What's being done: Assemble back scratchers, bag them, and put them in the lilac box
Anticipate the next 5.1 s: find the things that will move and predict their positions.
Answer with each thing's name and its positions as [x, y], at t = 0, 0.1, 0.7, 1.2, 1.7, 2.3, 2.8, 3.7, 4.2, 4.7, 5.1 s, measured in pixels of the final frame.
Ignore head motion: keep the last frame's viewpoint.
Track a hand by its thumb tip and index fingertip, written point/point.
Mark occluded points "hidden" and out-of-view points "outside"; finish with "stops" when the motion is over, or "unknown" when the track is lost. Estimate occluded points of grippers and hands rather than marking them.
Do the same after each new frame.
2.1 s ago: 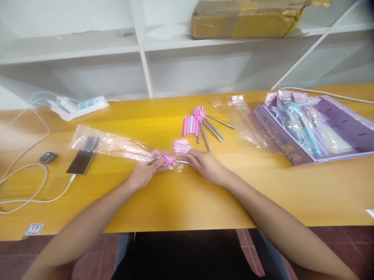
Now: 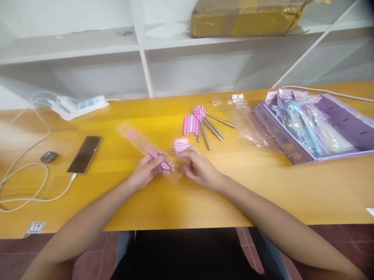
pink back scratcher with pink handle: [149, 151] [151, 152] [153, 156] [153, 158] [157, 160] [176, 191] [178, 212] [178, 214] [175, 216] [179, 217] [180, 216]
long clear plastic bag: [147, 149] [149, 150] [147, 149] [145, 150] [148, 151] [175, 186] [178, 209] [177, 211] [175, 212] [179, 211] [180, 212]
left hand: [163, 157]/[167, 157] [165, 158]/[169, 158] [177, 182]/[177, 181] [178, 181]/[177, 178] [177, 183]/[178, 183] [176, 234]/[178, 239] [171, 171]/[172, 166] [166, 159]/[168, 155] [166, 157]/[162, 154] [168, 163]/[175, 162] [163, 161]/[176, 156]
right hand: [184, 167]/[177, 159] [180, 174]/[176, 171] [177, 179]/[179, 174] [174, 181]/[188, 178] [176, 176]/[181, 185] [174, 169]/[178, 175] [174, 201]/[176, 199] [187, 156]/[185, 150] [187, 154]/[183, 150] [190, 149]/[191, 155] [189, 152]/[188, 152]

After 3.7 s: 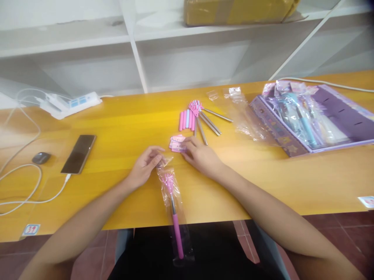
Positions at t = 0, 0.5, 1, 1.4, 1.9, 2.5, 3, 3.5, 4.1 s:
small pink label card: [179, 145] [179, 148] [181, 145] [181, 146] [173, 157] [172, 162] [172, 165] stops
left hand: [161, 156]/[163, 152] [161, 155]/[157, 152] [163, 161]/[171, 159] [158, 159]/[172, 153] [156, 157]/[173, 152] [154, 155]/[173, 150] [155, 155]/[173, 151] [167, 167]/[167, 163] [168, 167]/[173, 161]
right hand: [183, 153]/[181, 147] [182, 150]/[178, 146] [185, 146]/[186, 151] [184, 149]/[183, 149] [181, 155]/[172, 150] [180, 162]/[171, 158] [181, 160]/[172, 160] [183, 158]/[174, 158] [181, 168]/[173, 169]

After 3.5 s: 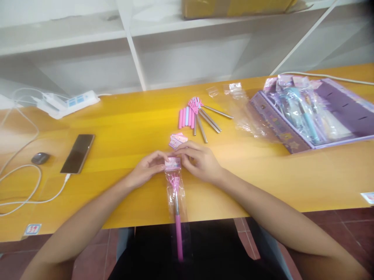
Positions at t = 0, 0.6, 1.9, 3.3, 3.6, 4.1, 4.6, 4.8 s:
pink back scratcher with pink handle: [177, 214] [176, 214] [168, 216] hidden [324, 109] stops
long clear plastic bag: [177, 208] [176, 209] [167, 210] [334, 100] [324, 106] stops
small pink label card: [172, 164] [170, 165] [157, 164] hidden hidden hidden hidden hidden
telescopic metal scratcher rod with pink claw: [200, 124] [200, 124] [200, 124] [200, 124] [200, 124] [200, 124] [200, 124] [199, 115]
left hand: [166, 166]/[166, 162] [168, 166]/[172, 160] [163, 165]/[162, 159] [156, 153]/[163, 153] [159, 156]/[163, 158] [160, 160]/[162, 162] [162, 161]/[164, 165] [162, 162]/[164, 166]
right hand: [182, 156]/[173, 156] [180, 166]/[173, 168] [171, 207]/[170, 203] [323, 84]/[324, 83] [230, 110]/[229, 113] [202, 124]/[205, 125] [199, 126]/[205, 126] [203, 128]/[206, 117]

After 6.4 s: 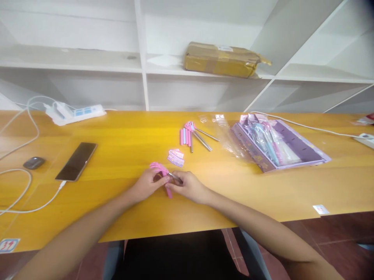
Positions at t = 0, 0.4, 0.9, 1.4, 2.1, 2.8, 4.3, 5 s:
telescopic metal scratcher rod with pink claw: [169, 174] [191, 163] [196, 158] [196, 157] [194, 161] [192, 163] [179, 175] [183, 177]
pink tubular handle grip: [169, 191] [159, 165] [168, 172] [169, 173] [167, 175] [166, 176] hidden hidden
left hand: [170, 175]/[167, 179] [162, 163]/[164, 172] [168, 172]/[170, 173] [169, 173]/[170, 173] [167, 171]/[169, 173] [170, 174]/[169, 178] [171, 179]/[168, 183] [176, 182]/[172, 189]
right hand: [167, 185]/[174, 188] [188, 156]/[183, 169] [199, 150]/[191, 159] [198, 150]/[189, 159] [220, 143]/[205, 148] [214, 145]/[201, 158] [193, 164]/[180, 178] [191, 163]/[182, 178]

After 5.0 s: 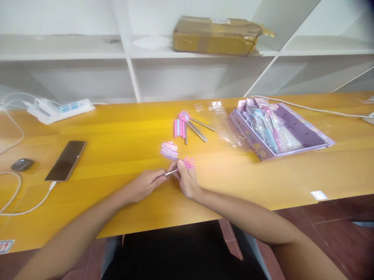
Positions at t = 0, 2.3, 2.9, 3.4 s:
telescopic metal scratcher rod with pink claw: [172, 173] [238, 124] [158, 160] [156, 163]
left hand: [167, 177]/[164, 184] [154, 167]/[150, 173] [152, 168]/[147, 176] [155, 168]/[152, 175]
right hand: [179, 159]/[172, 173] [355, 85]/[323, 111] [173, 138]/[155, 160] [171, 147]/[162, 166]

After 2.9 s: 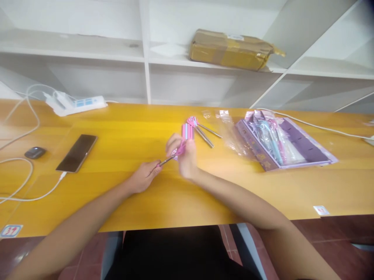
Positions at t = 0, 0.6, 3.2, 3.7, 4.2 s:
telescopic metal scratcher rod with pink claw: [169, 159] [166, 163] [277, 143] [169, 162] [167, 164]
pink tubular handle grip: [158, 165] hidden [168, 173] hidden hidden
left hand: [162, 166]/[156, 174] [164, 167]/[159, 174] [172, 174]/[163, 181] [168, 166]/[160, 177] [169, 166]/[159, 176]
right hand: [190, 139]/[168, 158] [184, 148]/[172, 166] unknown

